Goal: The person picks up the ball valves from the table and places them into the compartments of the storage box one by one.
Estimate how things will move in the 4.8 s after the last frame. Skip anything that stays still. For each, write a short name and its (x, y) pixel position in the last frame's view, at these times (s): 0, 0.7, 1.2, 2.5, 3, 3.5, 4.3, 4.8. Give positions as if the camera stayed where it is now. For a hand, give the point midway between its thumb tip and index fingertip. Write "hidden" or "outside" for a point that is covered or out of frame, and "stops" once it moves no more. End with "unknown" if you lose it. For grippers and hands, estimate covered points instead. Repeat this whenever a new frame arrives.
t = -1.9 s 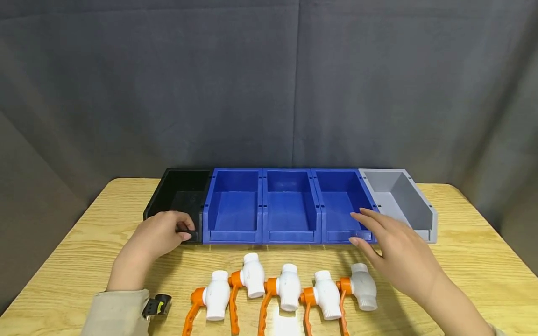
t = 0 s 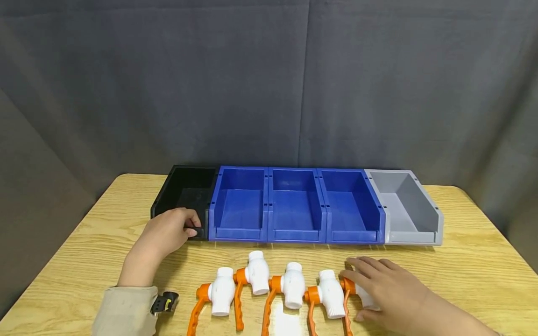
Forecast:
white ball valve with orange handle: (363, 288) (362, 291) (363, 289) (404, 253) (413, 238) (418, 226) (413, 210) (409, 202)
right hand: (343, 287) (349, 292) (352, 290) (387, 254) (398, 240) (402, 229) (398, 214) (395, 207)

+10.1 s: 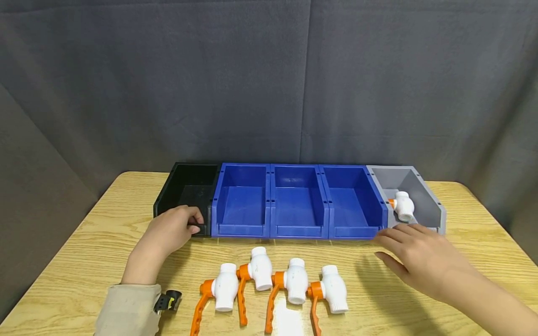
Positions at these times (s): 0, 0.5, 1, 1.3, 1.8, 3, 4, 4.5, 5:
white ball valve with orange handle: (331, 290) (331, 290) (331, 290) (331, 290) (331, 290) (330, 292) (330, 294) (331, 292) (341, 286)
right hand: (370, 244) (355, 258) (343, 271) (337, 277) (324, 284) (311, 290) (313, 286) (316, 286) (324, 279)

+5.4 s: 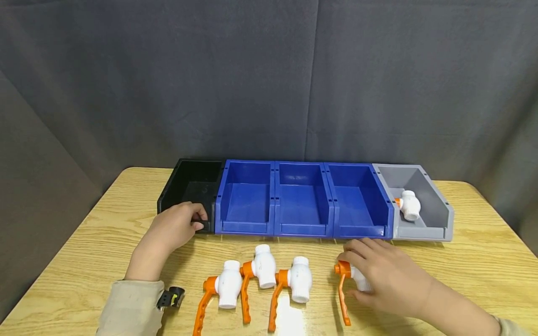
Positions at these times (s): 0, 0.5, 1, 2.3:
white ball valve with orange handle: (357, 273) (373, 259) (377, 239) (374, 200)
right hand: (340, 268) (353, 257) (361, 238) (360, 203)

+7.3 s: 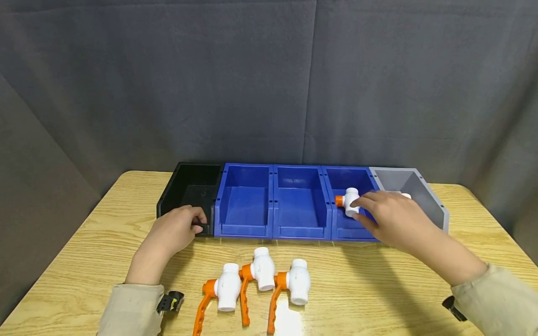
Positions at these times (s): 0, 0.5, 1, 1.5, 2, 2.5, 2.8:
right hand: (350, 210) (337, 223) (327, 237) (314, 253) (306, 261) (294, 270) (287, 275)

